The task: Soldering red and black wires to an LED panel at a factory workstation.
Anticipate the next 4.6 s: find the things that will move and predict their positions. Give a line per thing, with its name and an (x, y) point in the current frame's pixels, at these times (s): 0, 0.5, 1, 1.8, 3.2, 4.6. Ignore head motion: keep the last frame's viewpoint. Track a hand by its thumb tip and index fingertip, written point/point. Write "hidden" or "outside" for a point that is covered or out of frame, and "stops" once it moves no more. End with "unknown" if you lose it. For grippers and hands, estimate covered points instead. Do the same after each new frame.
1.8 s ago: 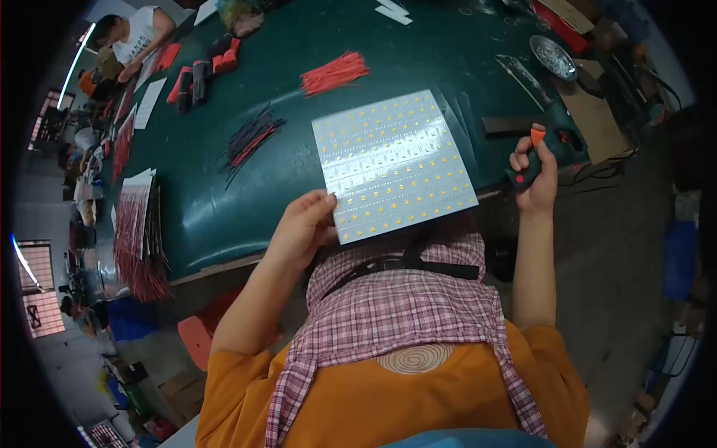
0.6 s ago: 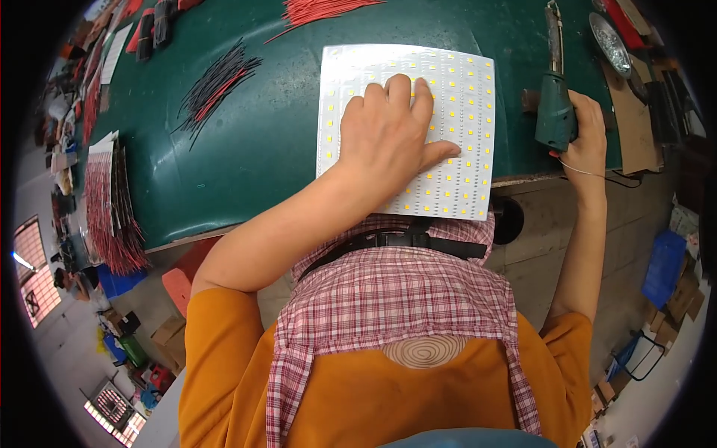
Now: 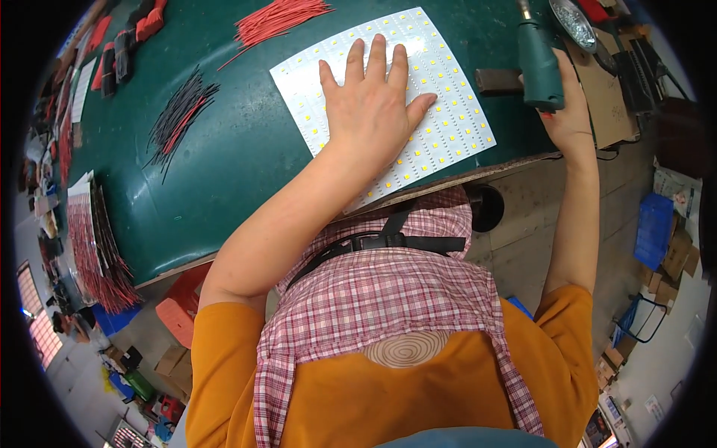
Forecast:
white LED panel: (383, 101) (379, 108) (397, 44) (399, 292) (406, 97) (406, 97)
green soldering gun: (539, 62) (506, 89) (534, 70) (518, 57) (597, 120) (522, 208)
left hand: (428, 99)/(400, 47) (433, 118)/(405, 58) (253, 133)/(293, 82) (207, 332)/(258, 288) (160, 94)/(161, 82) outside
right hand: (536, 93)/(539, 49) (517, 100)/(511, 66) (535, 84)/(538, 46) (519, 79)/(524, 41) (561, 138)/(557, 103) (478, 216)/(490, 182)

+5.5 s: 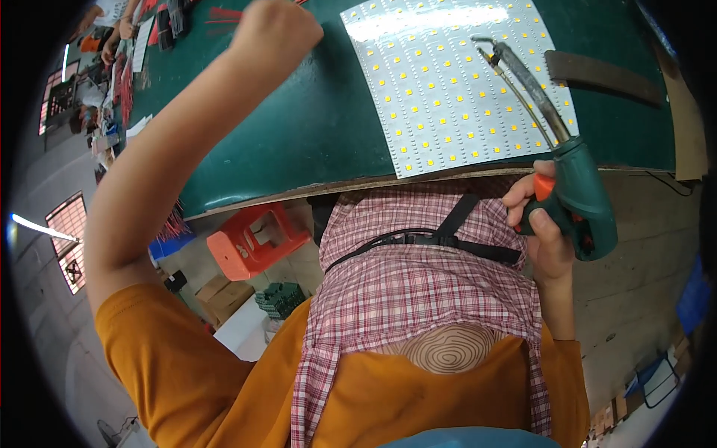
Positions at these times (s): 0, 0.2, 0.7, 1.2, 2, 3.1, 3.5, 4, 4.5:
green soldering gun: (580, 188) (573, 164) (548, 103) (542, 278) (543, 277) (533, 273) (543, 264) (534, 257) (537, 252)
bunch of red wires: (235, 16) (316, 53) (369, 144) (402, 159) (400, 159) (396, 148) (396, 147) (390, 142) (392, 143)
left hand: (282, 37)/(281, 36) (304, 59)/(317, 43) (345, 142)/(358, 127) (387, 167)/(389, 155) (385, 163)/(386, 158) (378, 151)/(383, 140) (378, 151)/(383, 140) (372, 137)/(380, 127) (370, 138)/(382, 127)
right hand: (537, 211)/(532, 155) (524, 198)/(509, 134) (503, 143)/(478, 72) (488, 278)/(488, 273) (487, 280)/(492, 266) (489, 265)/(494, 260) (481, 268)/(488, 245) (476, 264)/(491, 243) (481, 264)/(494, 217)

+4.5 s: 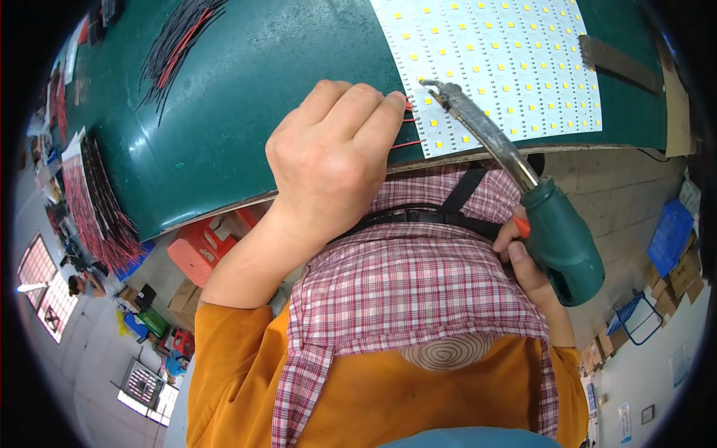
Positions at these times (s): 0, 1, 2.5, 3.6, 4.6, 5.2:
green soldering gun: (559, 233) (554, 216) (550, 196) (546, 190) (549, 174) (571, 161)
bunch of red wires: (406, 120) (394, 122) (378, 118) (369, 122) (353, 114) (357, 109)
left hand: (374, 114)/(394, 101) (371, 95)/(383, 84) (354, 65)/(372, 52) (347, 54)/(364, 43) (342, 40)/(355, 27) (345, 47)/(358, 31)
right hand: (504, 248)/(511, 197) (497, 237)/(503, 186) (488, 214)/(488, 207) (480, 206)/(479, 198) (481, 195)/(475, 188) (498, 183)/(500, 145)

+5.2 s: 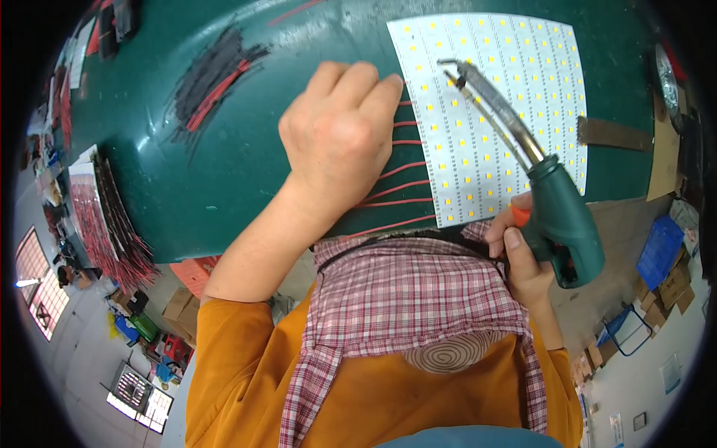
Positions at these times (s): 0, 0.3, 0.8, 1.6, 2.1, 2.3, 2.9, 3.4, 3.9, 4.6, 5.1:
green soldering gun: (562, 215) (541, 210) (558, 215) (551, 220) (545, 219) (545, 221) (562, 227) (548, 222) (562, 223) (551, 207) (565, 208)
bunch of red wires: hidden hidden hidden (231, 19) (282, 83) (406, 81) (409, 84) (404, 83) (406, 83) (400, 63) (400, 63)
left hand: (379, 103)/(392, 90) (383, 89)/(388, 73) outside (309, 45)/(320, 34) (383, 97)/(392, 85) (387, 96)/(395, 86) (389, 100)/(398, 88) (381, 102)/(393, 90) (383, 105)/(393, 91) (381, 79)/(388, 74) (383, 82)/(390, 74)
right hand: (500, 232)/(505, 198) (498, 227)/(501, 196) (508, 229)/(515, 197) (500, 235)/(506, 194) (487, 239)/(493, 194) (486, 241)/(490, 202) (493, 240)/(493, 223) (488, 243)/(493, 208) (498, 239)/(502, 199) (489, 225)/(490, 216) (496, 227)/(495, 201)

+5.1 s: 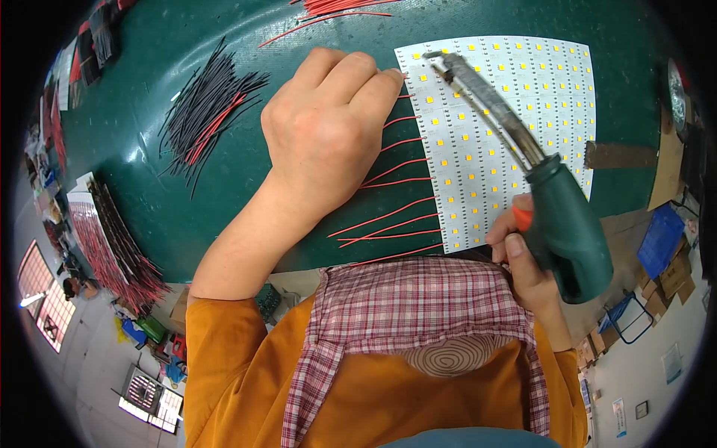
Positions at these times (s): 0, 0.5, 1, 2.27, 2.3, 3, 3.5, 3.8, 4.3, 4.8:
green soldering gun: (568, 222) (556, 206) (569, 201) (559, 209) (558, 210) (583, 210) (576, 208) (570, 200) (561, 199) (552, 196)
bunch of red wires: (401, 76) (395, 57) (396, 55) (288, 101) (284, 97) (270, 103) (331, 63) stops
bunch of black wires: hidden hidden hidden hidden hidden hidden (218, 66) (195, 48) (190, 41) (177, 82)
left hand: (381, 90)/(389, 81) (368, 60)/(386, 52) (368, 71)/(384, 57) (393, 71)/(403, 63) (393, 69)/(405, 61) (392, 66)/(395, 56) (215, 67)/(212, 58) (192, 57)/(191, 53) (187, 51)/(181, 43) (208, 101)/(208, 107)
right hand: (498, 239)/(498, 211) (493, 225)/(494, 206) (497, 220)/(500, 190) (499, 229)/(503, 203) (498, 230)/(501, 204) (525, 228)/(533, 188) (523, 227)/(534, 189) (513, 220)/(523, 183) (509, 221)/(515, 185) (502, 220)/(505, 183)

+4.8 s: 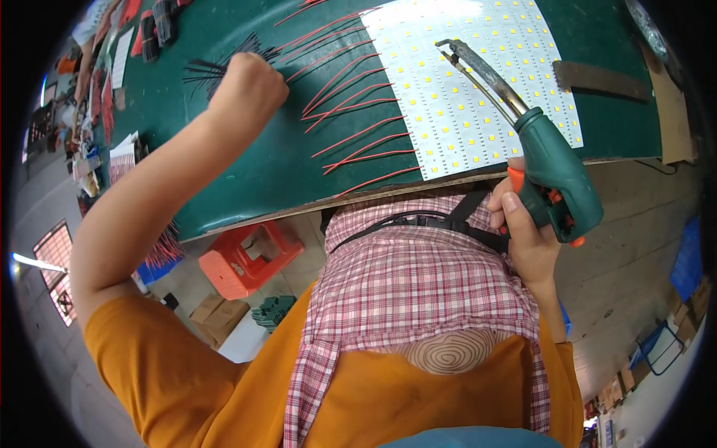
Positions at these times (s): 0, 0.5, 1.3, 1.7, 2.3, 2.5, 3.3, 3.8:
green soldering gun: (557, 166) (566, 166) (557, 168) (564, 170) (577, 175) (533, 187) (550, 245) (553, 290)
bunch of black wires: (215, 73) (208, 109) (233, 96) (237, 88) (415, 192) (425, 206) (404, 169) (417, 185)
left hand: (240, 91)/(239, 97) (176, 100)/(179, 89) (215, 87)/(210, 79) (231, 79)/(229, 65) (422, 182)/(427, 187) (446, 191)/(455, 197) (375, 164)/(397, 152) (395, 190)/(407, 175)

